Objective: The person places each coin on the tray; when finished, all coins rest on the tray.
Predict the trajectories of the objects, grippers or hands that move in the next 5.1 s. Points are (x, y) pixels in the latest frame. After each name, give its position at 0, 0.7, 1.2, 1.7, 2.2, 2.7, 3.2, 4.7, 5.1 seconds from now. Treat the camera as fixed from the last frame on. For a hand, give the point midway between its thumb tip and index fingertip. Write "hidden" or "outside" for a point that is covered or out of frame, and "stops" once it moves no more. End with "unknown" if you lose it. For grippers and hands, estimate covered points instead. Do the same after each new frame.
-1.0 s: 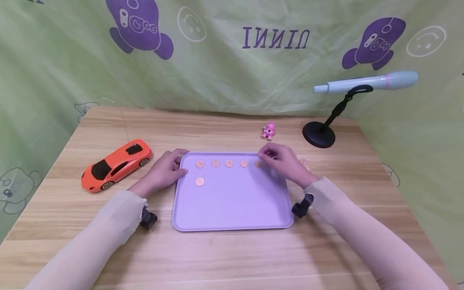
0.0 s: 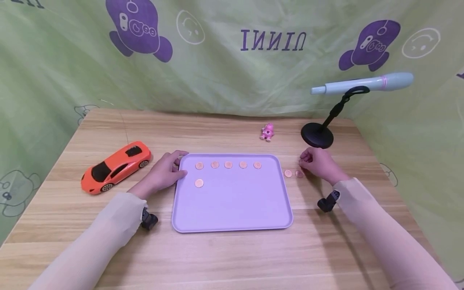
pinkish copper coin: (301, 163) (301, 158) (278, 156) (237, 174) (215, 181) stops
right hand: (301, 163) (302, 157) (278, 155) (237, 173) (217, 182) (211, 183) (213, 183) (304, 167) (304, 169)

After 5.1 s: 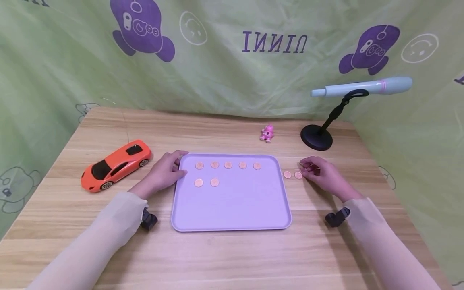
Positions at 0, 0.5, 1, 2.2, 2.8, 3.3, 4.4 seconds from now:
pinkish copper coin: (303, 169) (303, 171) (305, 171) (239, 179) (229, 181) stops
right hand: (303, 170) (303, 169) (306, 170) (239, 180) (229, 182) (228, 184) (298, 173)

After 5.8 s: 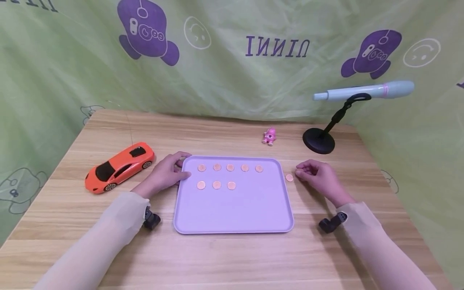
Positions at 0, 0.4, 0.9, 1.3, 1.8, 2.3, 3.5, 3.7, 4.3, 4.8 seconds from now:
pinkish copper coin: (298, 172) (273, 175) (249, 184) stops
right hand: (298, 172) (273, 175) (250, 185) (246, 186) (246, 185) (248, 184) (290, 176) stops

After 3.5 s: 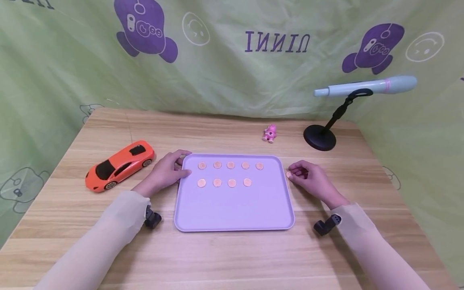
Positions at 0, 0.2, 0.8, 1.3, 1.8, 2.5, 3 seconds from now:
pinkish copper coin: (289, 174) (288, 173) (290, 174) (290, 171) (271, 179) (263, 183) (262, 182)
right hand: (290, 174) (290, 173) (290, 174) (290, 171) (272, 180) (264, 184) (263, 183)

